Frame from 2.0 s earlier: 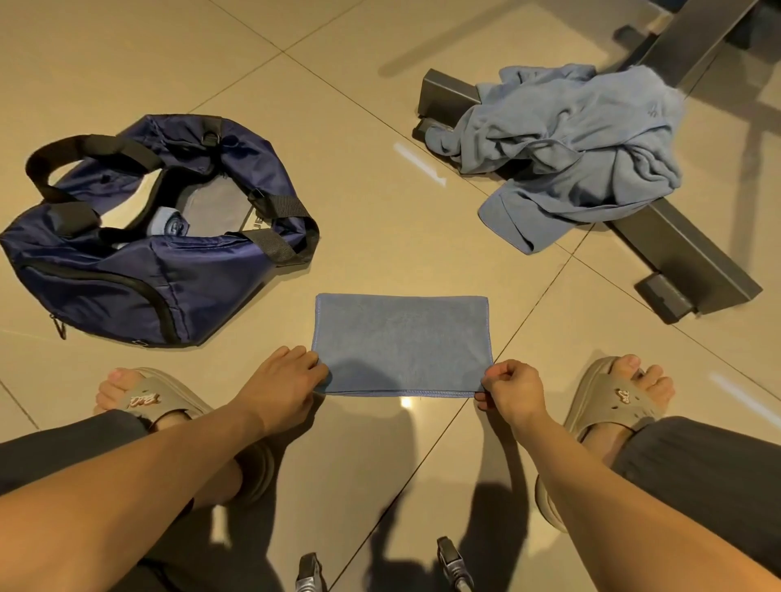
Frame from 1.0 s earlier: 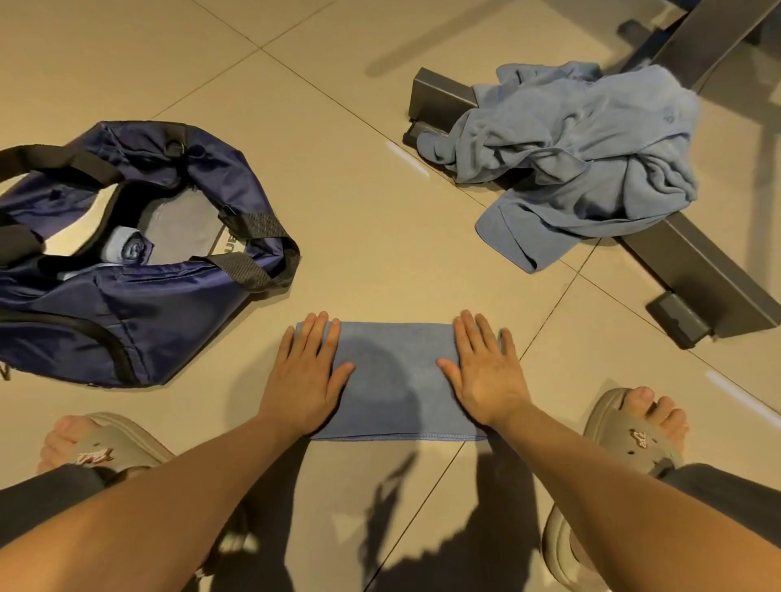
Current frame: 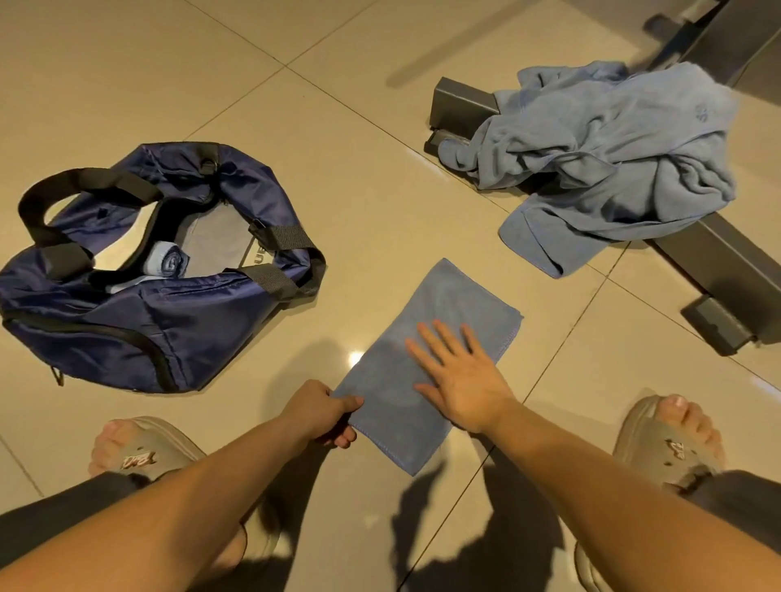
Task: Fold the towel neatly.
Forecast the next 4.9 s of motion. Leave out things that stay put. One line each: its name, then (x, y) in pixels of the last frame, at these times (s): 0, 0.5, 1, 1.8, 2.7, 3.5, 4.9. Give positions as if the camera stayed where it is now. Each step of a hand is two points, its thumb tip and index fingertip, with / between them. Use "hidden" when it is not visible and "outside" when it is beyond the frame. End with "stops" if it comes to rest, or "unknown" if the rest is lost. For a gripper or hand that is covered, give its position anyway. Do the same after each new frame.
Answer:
small blue towel: (426, 364) (431, 365) (429, 365) (429, 362) (433, 361) (434, 356) (441, 345)
left hand: (361, 399)/(350, 423) (389, 351)/(362, 340) (392, 344)/(377, 324) (337, 418)/(346, 406) (354, 384)/(355, 388) (360, 369)/(354, 370) (368, 351)/(361, 355)
right hand: (417, 384)/(414, 343) (464, 387)/(492, 395) (465, 380)/(473, 399) (416, 464)/(413, 464) (391, 458)/(417, 424) (435, 421)/(449, 436) (460, 406)/(469, 421)

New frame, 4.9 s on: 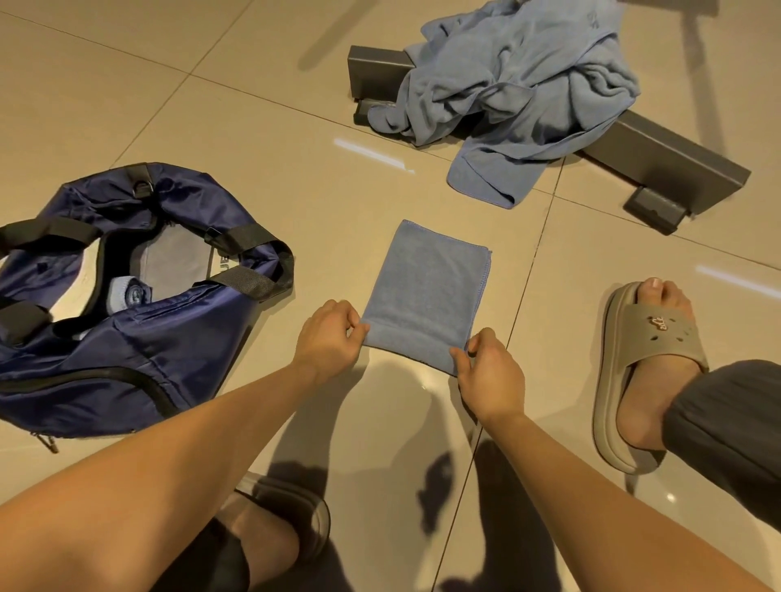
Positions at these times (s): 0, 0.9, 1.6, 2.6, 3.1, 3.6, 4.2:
small blue towel: (426, 297) (432, 285) (432, 277) (440, 257) (441, 252) (445, 247) (440, 259)
left hand: (360, 323)/(354, 330) (378, 296)/(352, 312) (383, 300)/(388, 291) (400, 263)/(400, 266) (402, 264)/(414, 249) (428, 255)/(421, 237) (425, 261)/(408, 246)
right hand: (459, 346)/(471, 357) (468, 325)/(474, 342) (457, 320)/(460, 321) (454, 293)/(469, 287) (467, 266)/(472, 259) (468, 253)/(467, 255) (464, 259)/(463, 249)

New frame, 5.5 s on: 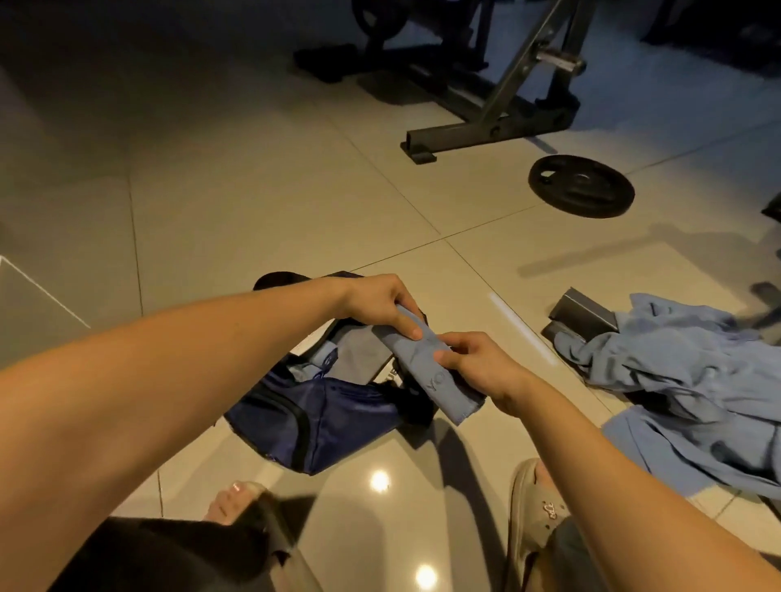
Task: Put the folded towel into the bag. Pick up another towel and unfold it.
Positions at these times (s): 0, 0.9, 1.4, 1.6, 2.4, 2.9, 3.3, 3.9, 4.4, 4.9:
small blue towel: (428, 366) (348, 331) (316, 320) (310, 324) (317, 320) (320, 326) hidden hidden hidden hidden
navy duffel bag: (330, 381) (338, 371) (331, 353) (325, 358) (322, 350) (324, 353) (326, 360) (356, 372) (371, 389) (371, 389)
left hand: (420, 333)/(421, 330) (323, 286)/(314, 298) (307, 245)/(308, 254) (311, 264)/(310, 271) (310, 261)/(312, 266) (322, 300)/(310, 307) (327, 314)/(328, 327) (374, 332)/(376, 334) (499, 346)/(491, 349) (645, 368)/(642, 331)
right hand: (440, 353)/(426, 352) (364, 333)/(361, 334) (333, 320)/(326, 319) (317, 310)/(310, 316) (330, 325)/(330, 324) (372, 308)/(371, 303) (417, 332)/(419, 343) (473, 384)/(471, 389) (561, 379)/(562, 389) (694, 410)/(700, 376)

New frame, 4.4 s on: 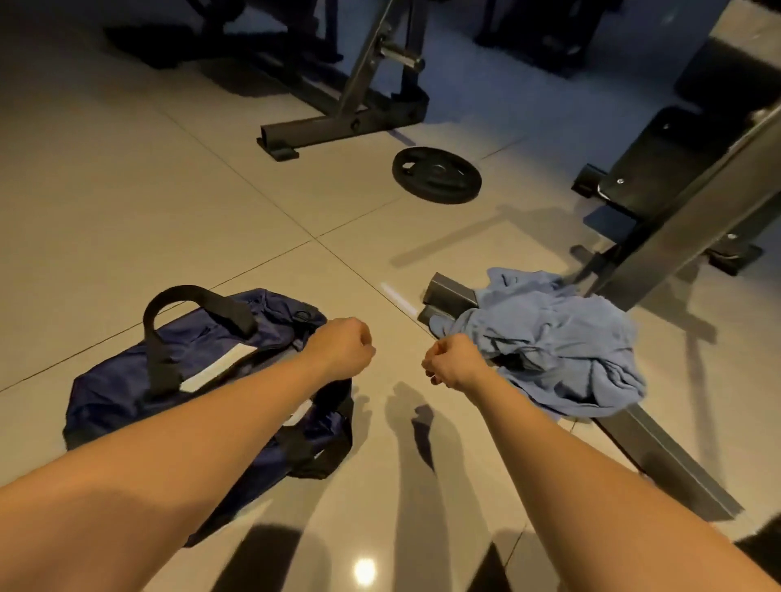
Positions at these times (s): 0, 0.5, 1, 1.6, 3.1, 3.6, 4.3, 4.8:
small blue towel: hidden (512, 331) (516, 327) (513, 333) (450, 315) (450, 361) (443, 349) (432, 347)
left hand: (372, 345)/(365, 349) (500, 336)/(494, 304) (492, 314)/(480, 320) (547, 239)/(531, 239) (368, 256)/(361, 236) (417, 268)/(413, 273) (309, 250)/(298, 254) (328, 268)/(331, 272)
right hand: (431, 365)/(433, 374) (539, 363)/(540, 334) (550, 338)/(552, 345) (543, 207)/(539, 234) (502, 237)/(501, 256) (466, 282)/(483, 296) (522, 338)/(527, 343) (503, 302)/(514, 316)

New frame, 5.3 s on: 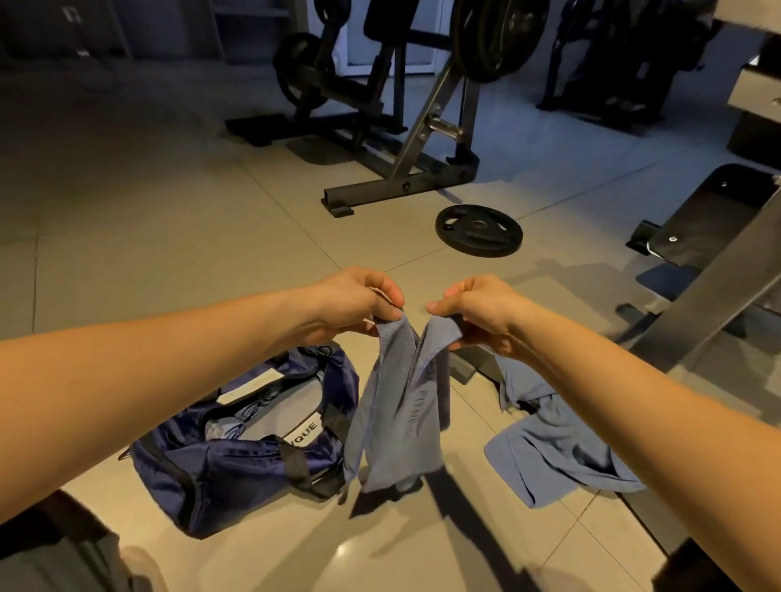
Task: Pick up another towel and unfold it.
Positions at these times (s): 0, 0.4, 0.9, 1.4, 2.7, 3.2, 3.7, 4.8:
small blue towel: (400, 403) (391, 385) (393, 379) (398, 404) (410, 392) (420, 412) (429, 463) (439, 465)
left hand: (394, 316)/(400, 307) (383, 314)/(381, 296) (381, 302)/(387, 292) (390, 311)/(391, 301) (413, 349)/(414, 346) (395, 410)/(392, 418) (377, 488)/(373, 490) (392, 522)/(389, 516)
right hand: (426, 309)/(440, 311) (431, 331)/(408, 311) (405, 307)/(409, 317) (400, 318)/(396, 320) (438, 300)/(436, 305) (478, 351)/(469, 355) (513, 479)/(509, 481) (534, 482)/(529, 480)

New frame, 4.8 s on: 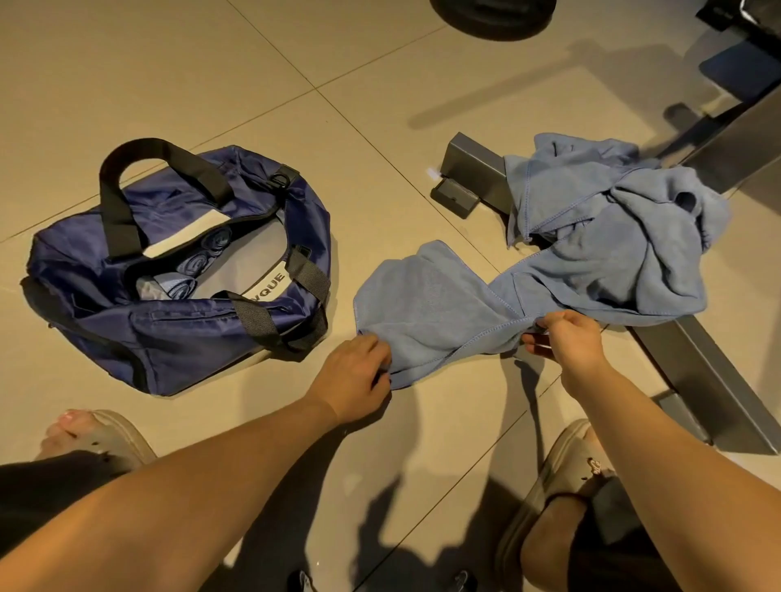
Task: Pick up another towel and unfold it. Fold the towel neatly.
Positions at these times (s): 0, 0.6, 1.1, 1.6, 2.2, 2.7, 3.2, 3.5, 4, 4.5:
small blue towel: (433, 314) (432, 312) (432, 314) (434, 314) (463, 305) (448, 257) (447, 250) (468, 203) (415, 384) (407, 434)
left hand: (381, 373)/(378, 367) (377, 369)/(377, 369) (387, 394)/(384, 378) (384, 384)/(383, 380) (353, 293)/(355, 305) (293, 88)/(319, 112) (311, 137)/(311, 133) (295, 125)/(301, 116) (302, 440)/(307, 437) (288, 515)/(291, 510)
right hand: (545, 325)/(540, 324) (548, 325)/(544, 322) (547, 326)/(543, 324) (548, 324)/(545, 321) (581, 279)/(580, 282) (694, 147)/(679, 154) (638, 177)/(626, 179) (681, 182)/(676, 181) (534, 441)/(524, 448) (511, 520)/(500, 525)

